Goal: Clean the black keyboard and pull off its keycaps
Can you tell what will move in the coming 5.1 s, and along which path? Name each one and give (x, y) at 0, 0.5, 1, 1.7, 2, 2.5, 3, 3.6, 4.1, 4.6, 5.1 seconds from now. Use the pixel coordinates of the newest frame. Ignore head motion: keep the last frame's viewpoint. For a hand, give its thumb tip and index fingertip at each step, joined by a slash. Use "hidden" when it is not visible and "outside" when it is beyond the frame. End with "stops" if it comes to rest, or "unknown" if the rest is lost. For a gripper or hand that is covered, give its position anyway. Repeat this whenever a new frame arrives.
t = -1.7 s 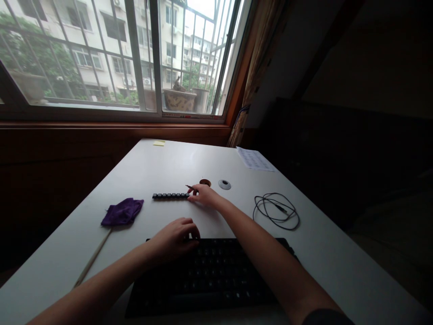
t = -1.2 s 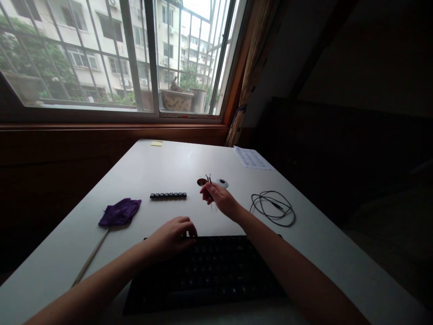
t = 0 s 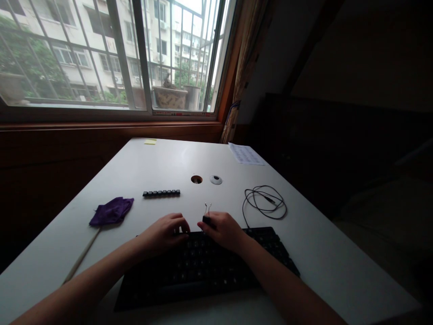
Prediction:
wire keycap puller with black handle: (207, 219) (208, 219) (206, 224) (209, 222) (208, 219) (209, 221) (210, 218) (210, 218) (215, 213) (213, 226) (212, 232)
black keycap: hidden hidden hidden hidden hidden hidden hidden hidden (205, 229) (195, 228) (192, 232)
left hand: (186, 236)/(188, 234) (186, 236)/(188, 234) (187, 236)/(189, 234) (186, 236)/(188, 234) (186, 236)/(188, 235) (186, 236)/(188, 235) (186, 236)/(188, 235) (186, 236)/(189, 235) (187, 236)/(189, 235) (190, 226)/(192, 226) (190, 232)/(194, 227)
right hand: (200, 225)/(208, 231) (202, 223)/(209, 231) (200, 229)/(206, 233) (202, 227)/(208, 232) (202, 224)/(209, 231) (202, 226)/(209, 232) (202, 223)/(214, 231) (200, 225)/(212, 234) (204, 219)/(215, 229) (199, 232)/(203, 234) (198, 239)/(197, 236)

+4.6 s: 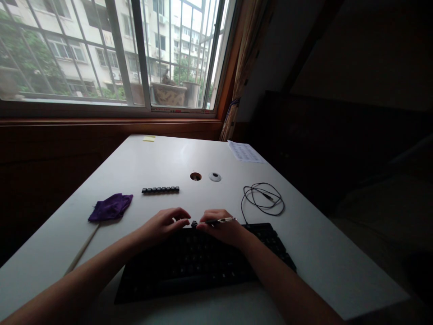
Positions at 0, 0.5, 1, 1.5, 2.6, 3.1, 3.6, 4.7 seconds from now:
wire keycap puller with black handle: (212, 222) (211, 227) (209, 230) (207, 233) (201, 236) (197, 232) (214, 228) (209, 232)
black keycap: (194, 224) (192, 227) (190, 227) (189, 227) (184, 217) (178, 209) (183, 214) (188, 227)
left hand: (189, 221)/(191, 222) (189, 228)/(193, 223) (189, 230)/(191, 227) (187, 231)/(190, 229) (184, 219)/(181, 207) (179, 209)/(176, 206) (183, 215)/(173, 216) (186, 228)/(181, 227)
right hand: (198, 227)/(202, 230) (198, 234)/(196, 231) (198, 233)/(196, 231) (197, 234)/(197, 232) (195, 237)/(189, 226) (194, 237)/(188, 225) (209, 217)/(203, 217) (194, 231)/(191, 225)

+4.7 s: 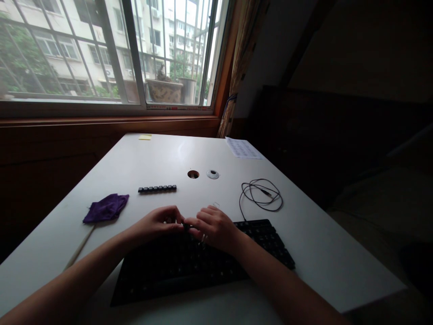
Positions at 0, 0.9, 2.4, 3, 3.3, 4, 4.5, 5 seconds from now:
black keycap: (185, 226) (187, 226) (187, 223) (195, 197) (184, 186) (181, 187) stops
left hand: (183, 227)/(178, 227) (184, 226)/(184, 226) (184, 224)/(186, 225) (185, 230)/(190, 229) stops
right hand: (191, 230)/(188, 224) (189, 231)/(192, 225) (191, 227)/(190, 220) (197, 202)/(197, 197) (185, 188)/(186, 185) (183, 190)/(183, 185) stops

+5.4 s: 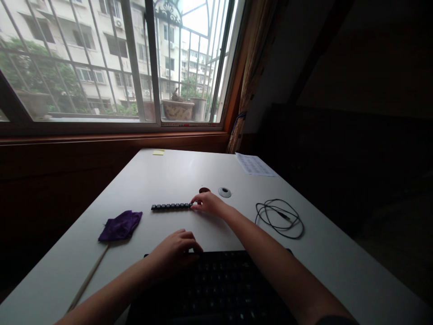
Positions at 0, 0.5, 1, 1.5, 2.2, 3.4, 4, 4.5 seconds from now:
wire keycap puller with black handle: hidden hidden (227, 203) (240, 240) (234, 244) (230, 247) stops
right hand: (193, 209)/(191, 204) (193, 209)/(192, 202) (226, 195)/(220, 202) (240, 224)/(236, 234) (234, 235)/(232, 242) (222, 246)/(230, 256) stops

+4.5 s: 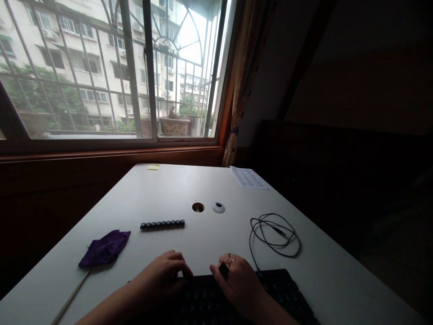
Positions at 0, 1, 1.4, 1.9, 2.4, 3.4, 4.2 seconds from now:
wire keycap puller with black handle: (224, 270) (224, 270) (224, 269) (220, 260) (221, 262) (231, 258) (231, 265)
left hand: (182, 282)/(193, 280) (183, 283)/(192, 280) (183, 283)/(191, 279) (183, 275)/(190, 273) (184, 274)/(189, 272) (196, 266)/(199, 264) (209, 265)/(209, 252)
right hand: (214, 266)/(221, 280) (214, 267)/(221, 278) (213, 266)/(220, 279) (210, 260)/(217, 271) (211, 259)/(218, 272) (215, 259)/(226, 275) (215, 265)/(223, 280)

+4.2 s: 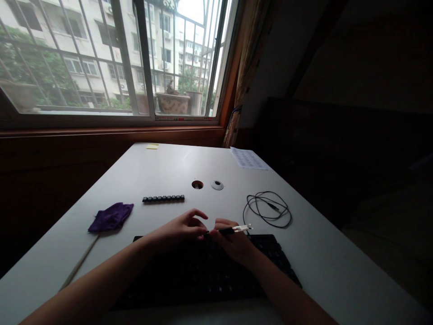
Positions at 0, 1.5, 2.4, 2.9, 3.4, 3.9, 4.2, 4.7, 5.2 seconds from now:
wire keycap puller with black handle: (227, 231) (229, 230) (223, 236) (223, 236) (225, 234) (225, 222) (212, 206) (200, 191) (194, 192)
black keycap: (206, 234) (201, 218) (207, 226) (206, 226) (207, 224) (208, 214) (200, 204) (196, 196) (190, 196)
left hand: (206, 231)/(207, 221) (202, 211)/(195, 211) (207, 225)/(203, 226) (207, 224)/(205, 225) (206, 224)/(206, 225) (195, 216)/(199, 218) (182, 208)/(186, 207) (134, 194)/(134, 193) (134, 199)/(135, 199)
right hand: (212, 231)/(219, 243) (220, 227)/(217, 232) (210, 230)/(208, 224) (211, 231)/(208, 224) (212, 230)/(209, 223) (210, 218)/(209, 213) (202, 207)/(201, 203) (198, 198)/(197, 196) (191, 200)/(190, 195)

